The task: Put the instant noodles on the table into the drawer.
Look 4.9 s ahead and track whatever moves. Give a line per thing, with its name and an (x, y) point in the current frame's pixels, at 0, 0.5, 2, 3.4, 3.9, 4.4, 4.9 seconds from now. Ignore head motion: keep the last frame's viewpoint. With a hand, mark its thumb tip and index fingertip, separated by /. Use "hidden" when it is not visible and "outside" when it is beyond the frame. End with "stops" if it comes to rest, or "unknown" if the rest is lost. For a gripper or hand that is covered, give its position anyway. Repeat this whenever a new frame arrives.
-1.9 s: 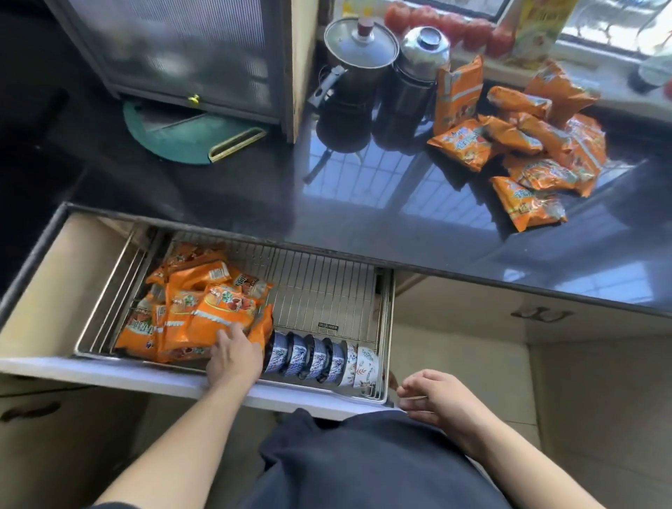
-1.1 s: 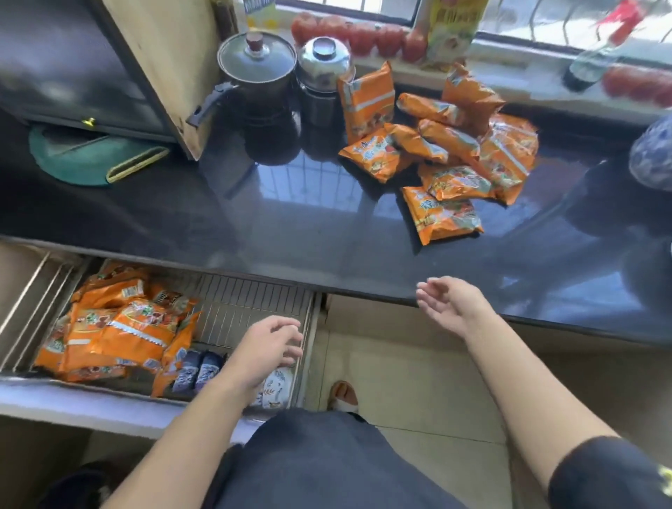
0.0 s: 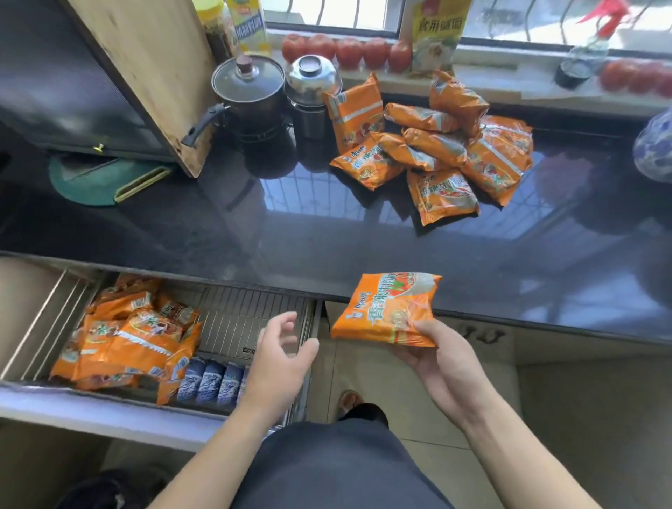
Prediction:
orange instant noodle packet: (388, 307) (190, 350) (124, 293) stops
orange instant noodle packet: (435, 146) (435, 146) (435, 146) (404, 237) (279, 360) (106, 366) (110, 304)
left hand: (313, 342)/(303, 317) (170, 378)/(164, 358) (228, 338)/(236, 337) (288, 335)/(277, 322) (267, 390)/(258, 350) (69, 368)/(78, 371) (112, 371)/(124, 376)
right hand: (414, 323)/(392, 316) (188, 355)/(176, 365) (339, 336)/(333, 336) (443, 245)/(431, 238) (279, 359)/(268, 369) (205, 380)/(198, 384) (226, 386)/(217, 391)

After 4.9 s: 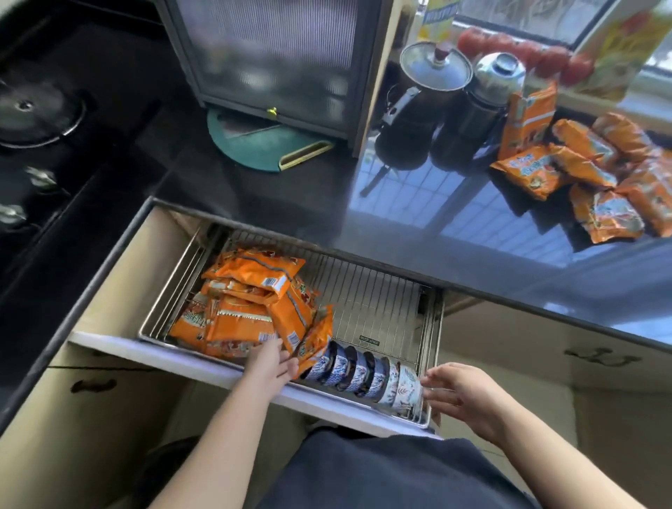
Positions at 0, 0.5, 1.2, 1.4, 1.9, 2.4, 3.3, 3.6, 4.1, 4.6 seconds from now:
orange instant noodle packet: (606, 214) (606, 214) (616, 215) (638, 255) (435, 359) (399, 336) (417, 346) stops
orange instant noodle packet: (653, 194) (653, 194) (653, 194) (653, 194) (653, 194) (653, 194) (653, 194) (649, 195) (665, 250) (425, 364)
left hand: (284, 342)/(288, 348) (417, 313)/(419, 317) (503, 333)/(501, 335) (498, 351)/(493, 345) (431, 378)/(424, 371) (401, 348)/(395, 354) (554, 308)/(553, 308) (555, 317)/(551, 318) (560, 328)/(554, 330) (438, 364)/(431, 370)
right hand: (435, 375)/(426, 379) (549, 300)/(543, 299) (619, 231)/(603, 230) outside/(663, 253) (499, 349)/(497, 370) (538, 429)/(534, 429) outside/(664, 243) outside/(659, 227) outside (510, 366)/(517, 369)

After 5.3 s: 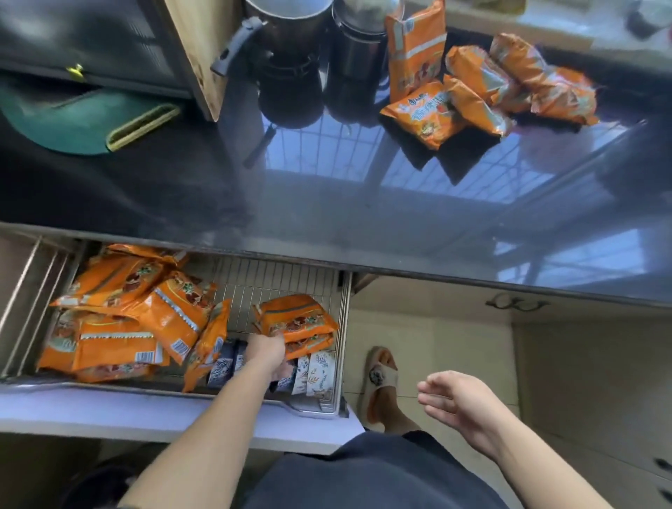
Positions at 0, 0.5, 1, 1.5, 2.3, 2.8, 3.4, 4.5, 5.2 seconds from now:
orange instant noodle packet: (478, 107) (478, 107) (479, 111) (518, 187) (240, 348) (247, 331) (257, 294) stops
orange instant noodle packet: (425, 113) (425, 113) (425, 113) (425, 113) (425, 113) (425, 113) (425, 113) (424, 308) (277, 368)
left hand: (279, 332)/(271, 344) (326, 289)/(331, 285) (371, 272)/(379, 264) (361, 288)/(368, 279) (238, 363)/(233, 359) (252, 338)/(264, 344) (303, 325)/(307, 324) (400, 390)/(357, 326) (276, 380)/(265, 377)
right hand: (433, 381)/(424, 385) (481, 218)/(481, 219) (504, 114)/(484, 130) (557, 201)/(535, 192) (388, 380)/(381, 385) (422, 389)/(413, 395) (456, 240)/(450, 242) (484, 300)/(452, 308) (405, 387)/(404, 394)

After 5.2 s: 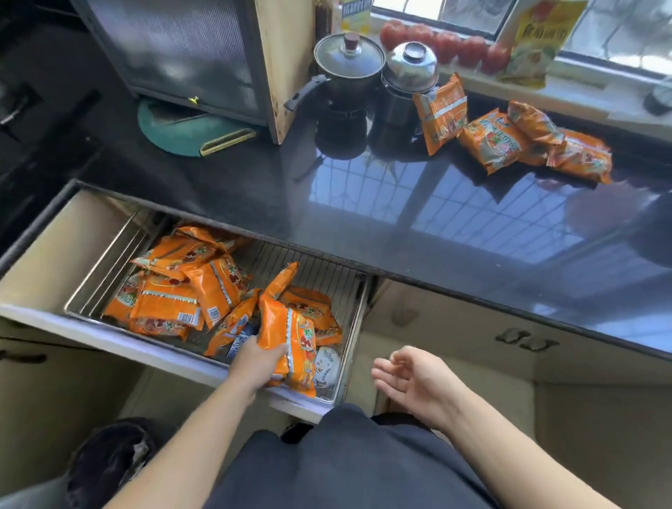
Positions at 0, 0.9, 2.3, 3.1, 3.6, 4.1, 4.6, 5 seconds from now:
orange instant noodle packet: (289, 342) (329, 286) stops
orange instant noodle packet: (536, 123) (536, 123) (445, 238) (256, 304) (262, 300) stops
orange instant noodle packet: (494, 140) (494, 140) (494, 140) (494, 140) (494, 140) (496, 140) (498, 164) (413, 303)
left hand: (286, 344)/(277, 343) (368, 278)/(370, 281) (440, 293)/(423, 234) (271, 334)/(271, 343) (341, 282)/(346, 284) (400, 250)/(407, 250) (396, 269)/(401, 267) (395, 328)/(409, 284)
right hand: (391, 360)/(388, 362) (441, 300)/(439, 301) (487, 239)/(471, 233) (409, 347)/(402, 351) (451, 283)/(447, 284) (512, 152)/(506, 166) (505, 163)/(498, 167) (430, 295)/(415, 295)

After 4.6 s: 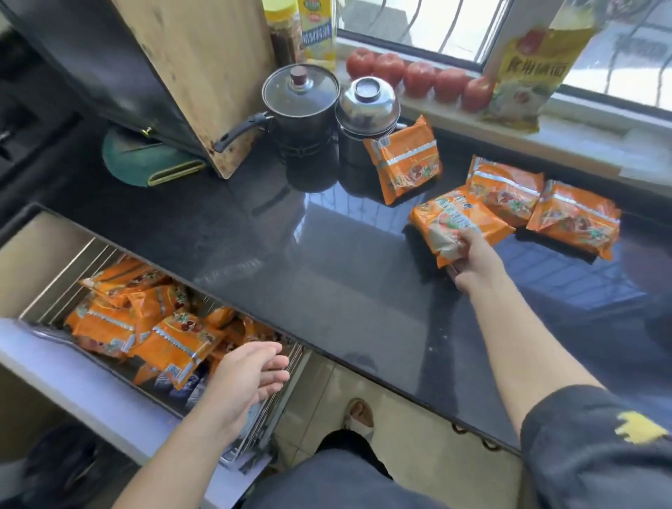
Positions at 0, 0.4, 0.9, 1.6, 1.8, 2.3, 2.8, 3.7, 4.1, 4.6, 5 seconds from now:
orange instant noodle packet: (458, 224) (300, 388) (133, 354) (124, 338) (124, 338) (124, 338) (124, 338) (124, 338) hidden hidden hidden
orange instant noodle packet: (575, 217) (575, 217) (575, 217) (575, 217) (575, 217) (575, 217) (577, 221) (205, 390) (129, 349) (133, 359) (133, 359)
left hand: (270, 352)/(280, 349) (254, 422)/(276, 375) (103, 364)/(102, 370) (160, 365)/(169, 366) (213, 349)/(226, 351) (356, 317)/(366, 317) (389, 313)/(396, 314) (181, 398)/(191, 399) (124, 364)/(142, 375) (230, 363)/(244, 366) (360, 320)/(371, 321)
right hand: (453, 229)/(450, 230) (292, 395)/(281, 388) (219, 414)/(211, 415) (270, 393)/(261, 393) (361, 358)/(351, 357) (586, 280)/(578, 274) (599, 240)/(595, 237) (315, 405)/(305, 409) (286, 438)/(280, 442) (355, 379)/(350, 381) (532, 274)/(525, 273)

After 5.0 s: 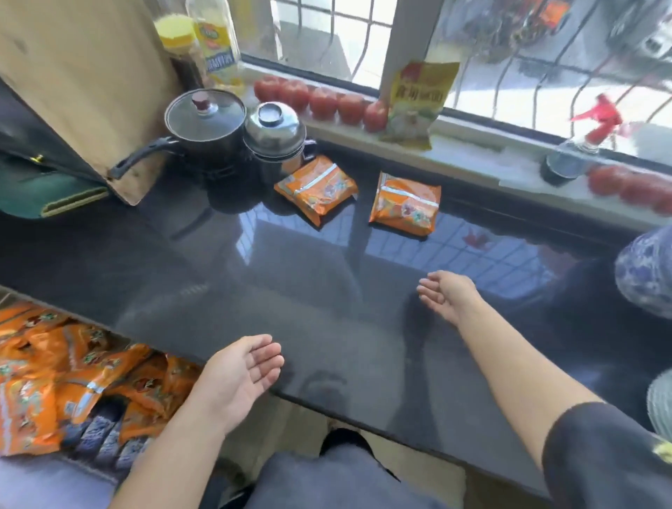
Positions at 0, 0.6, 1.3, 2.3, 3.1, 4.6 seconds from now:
orange instant noodle packet: (405, 204) (406, 203) (350, 332) (5, 430) stops
orange instant noodle packet: (316, 189) (316, 189) (316, 189) (316, 189) (319, 187) (132, 448)
left hand: (263, 342)/(274, 342) (298, 301)/(307, 300) (329, 330)/(342, 336) (112, 401)/(132, 407) (139, 352)/(150, 347) (129, 462)/(129, 457)
right hand: (431, 278)/(426, 278) (425, 219)/(428, 228) (388, 343)/(405, 339) (242, 357)/(237, 361) (305, 206)/(312, 220) (249, 404)/(241, 408)

